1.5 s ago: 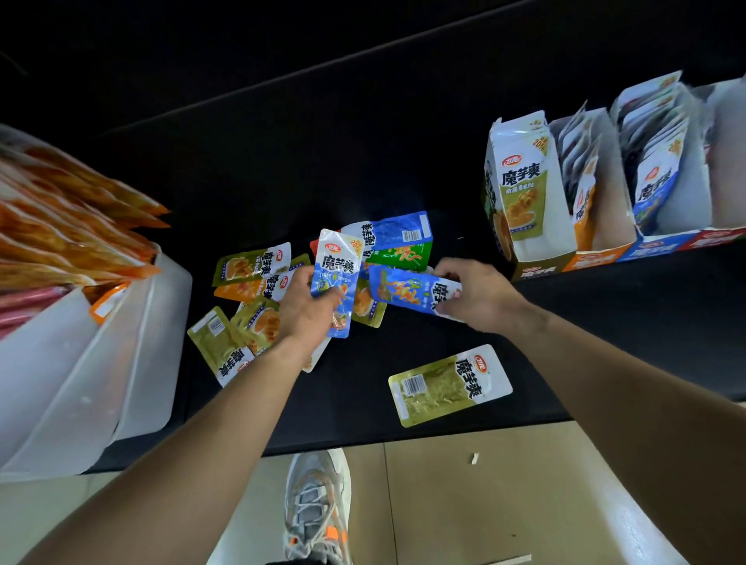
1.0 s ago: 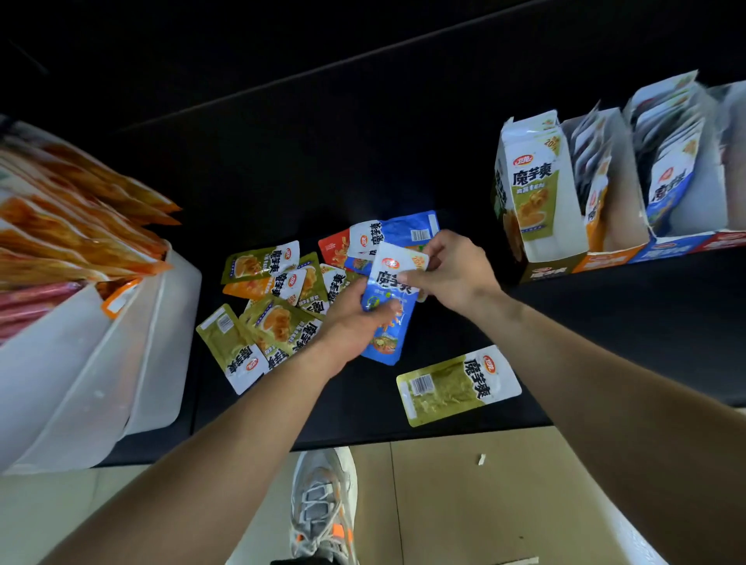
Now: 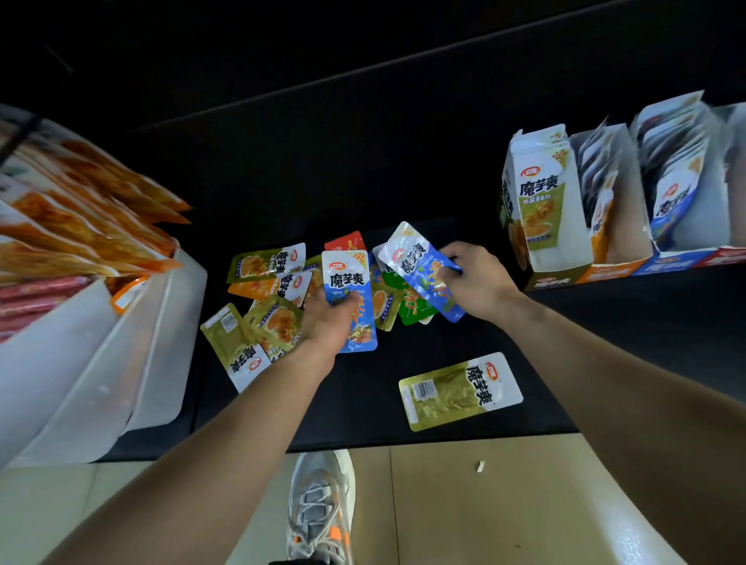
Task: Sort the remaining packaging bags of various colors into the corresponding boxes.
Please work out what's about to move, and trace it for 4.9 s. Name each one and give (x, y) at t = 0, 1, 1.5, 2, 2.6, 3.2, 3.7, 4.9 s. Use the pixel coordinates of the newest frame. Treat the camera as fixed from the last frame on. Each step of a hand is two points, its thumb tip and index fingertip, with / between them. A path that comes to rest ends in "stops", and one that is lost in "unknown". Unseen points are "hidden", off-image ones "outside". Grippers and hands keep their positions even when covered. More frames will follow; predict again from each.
blue snack packet: hidden hidden hidden hidden (544, 291) (460, 248) (466, 236) hidden
blue snack packet: (349, 301) hidden hidden hidden hidden hidden (582, 278) hidden
blue snack packet: (423, 270) (322, 306) (324, 295) (573, 396) (567, 327) (563, 280) (657, 237) hidden
blue snack packet: hidden (395, 277) (436, 288) hidden outside (740, 295) outside (731, 257)
left hand: (352, 287)/(347, 286) (322, 297)/(314, 300) (326, 282)/(318, 284) (647, 433)/(603, 357) (671, 287)/(648, 256) (601, 250)/(544, 222) (588, 256)/(553, 211) (743, 268)/(693, 234)
right hand: (443, 268)/(434, 263) (403, 310)/(406, 276) (455, 306)/(444, 267) unknown

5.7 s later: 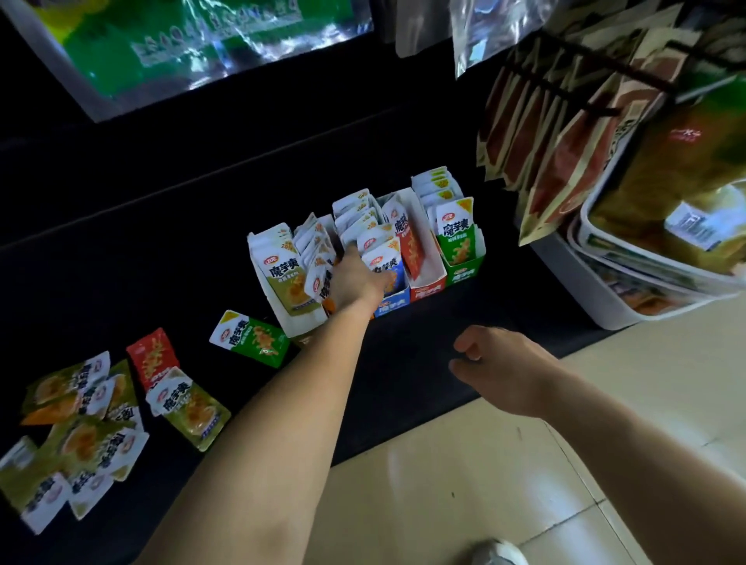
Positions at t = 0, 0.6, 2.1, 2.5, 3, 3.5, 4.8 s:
olive snack packet: (271, 445) (271, 445) (156, 481) (185, 485) hidden hidden hidden
olive snack packet: (189, 409) hidden (196, 406) (230, 439) (148, 490) (98, 522) hidden
olive snack packet: hidden hidden (51, 486) (51, 486) (51, 486) (145, 473) (29, 561)
left hand: (391, 272)/(361, 249) (224, 411)/(220, 393) (115, 509)/(106, 503) (147, 516)/(138, 508) (122, 496)/(132, 491) (60, 530)/(62, 531) (26, 554)/(19, 555)
right hand: (449, 358)/(456, 354) (329, 393)/(342, 390) (200, 478)/(196, 433) (235, 473)/(242, 414) (126, 509)/(149, 497) (179, 492)/(189, 459) (98, 532)/(83, 500)

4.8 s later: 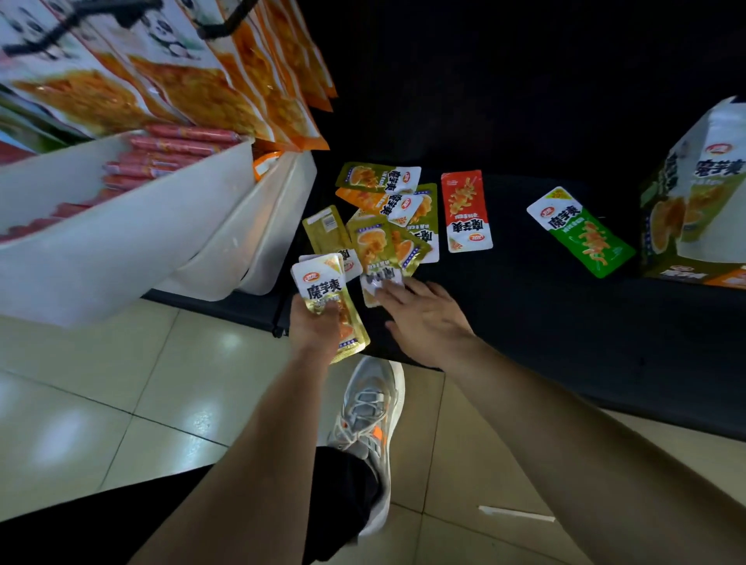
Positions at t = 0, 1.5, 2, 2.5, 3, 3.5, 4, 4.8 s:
olive snack packet: (377, 259) (344, 302) (389, 308) (670, 289) outside hidden hidden hidden
olive snack packet: (404, 248) (391, 248) (465, 321) outside outside outside outside outside
left hand: (330, 300)/(323, 297) (347, 297)/(339, 294) (392, 305)/(387, 299) outside/(701, 263) unknown
right hand: (388, 321)/(378, 287) (400, 290)/(399, 261) (476, 346)/(497, 316) outside outside outside outside outside

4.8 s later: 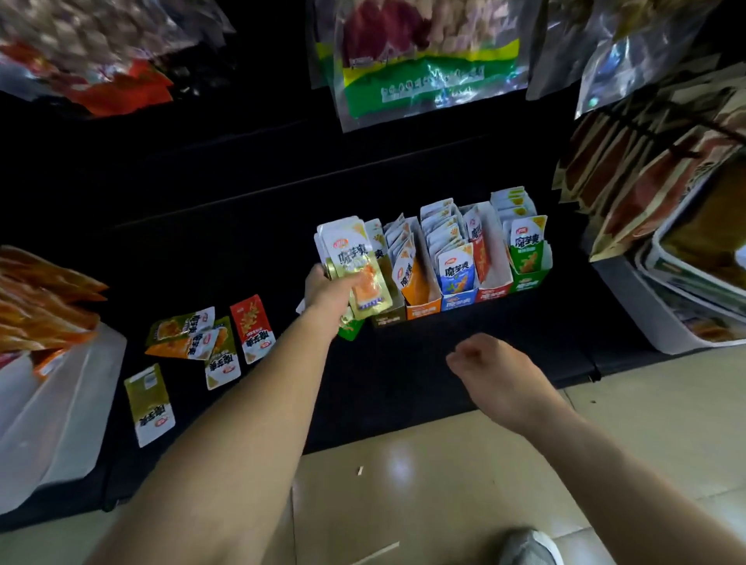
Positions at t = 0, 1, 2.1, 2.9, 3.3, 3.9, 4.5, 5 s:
olive snack packet: (357, 269) (371, 273) (369, 281) stops
olive snack packet: (149, 404) (149, 404) (149, 400) (256, 418) (217, 425) (200, 417) (223, 410) hidden
olive snack packet: (221, 353) (221, 353) (221, 353) (221, 353) (242, 372) (262, 396) (227, 414) (271, 354)
left hand: (367, 273)/(341, 266) (369, 276)/(342, 233) (164, 445)/(156, 409) (233, 477)/(234, 421) (182, 460)/(184, 447) (166, 436)/(169, 428) (205, 413)/(207, 414) (216, 353)/(206, 331)
right hand: (449, 349)/(457, 369) (428, 383)/(434, 380) (237, 414)/(251, 398) (241, 409)/(229, 375) (251, 415)/(244, 387) (262, 422)/(282, 380) (214, 403)/(229, 384) (257, 350)/(260, 344)

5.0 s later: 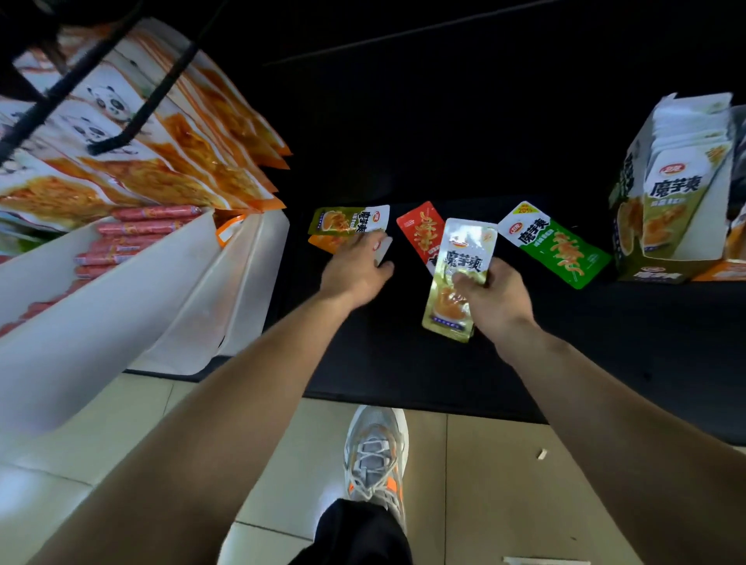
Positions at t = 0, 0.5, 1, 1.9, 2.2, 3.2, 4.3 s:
olive snack packet: (459, 280) (475, 312) (497, 335) (503, 320) (603, 248) (710, 173) (682, 208)
olive snack packet: (350, 219) (403, 297) (419, 338) (486, 305) (584, 220) (680, 150) hidden
left hand: (392, 261)/(382, 232) (423, 344)/(430, 314) (419, 357)/(393, 321) (508, 332)/(498, 299) (626, 260)/(604, 222) (708, 184)/(687, 167) (568, 275)/(565, 230)
right hand: (457, 271)/(460, 264) (474, 302)/(475, 298) (493, 327)/(492, 323) (503, 310)/(497, 308) (720, 266)/(719, 299) outside (666, 329)/(663, 331)

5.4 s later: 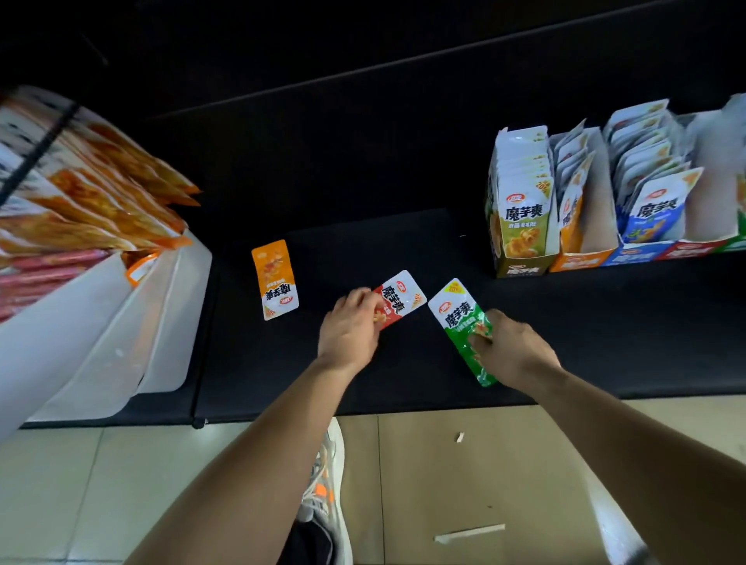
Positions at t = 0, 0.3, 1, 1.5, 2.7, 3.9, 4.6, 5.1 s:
green snack packet: (466, 331) (504, 332) outside outside outside stops
red snack packet: (388, 303) (406, 330) (618, 239) (658, 212) (696, 182) hidden (703, 186) (703, 186)
orange snack packet: (275, 280) (275, 280) (275, 280) (275, 280) (275, 280) (328, 297) (460, 373) (588, 281)
left hand: (379, 324)/(378, 301) (410, 336)/(402, 330) (642, 224)/(631, 215) (655, 190)/(662, 203) (716, 159)/(691, 134) (347, 361)/(333, 330) (436, 374)/(444, 359) (580, 276)/(566, 255)
right hand: (471, 336)/(484, 329) (503, 345)/(506, 324) outside outside outside (440, 352)/(437, 339) (514, 369)/(501, 327) (657, 310)/(667, 295)

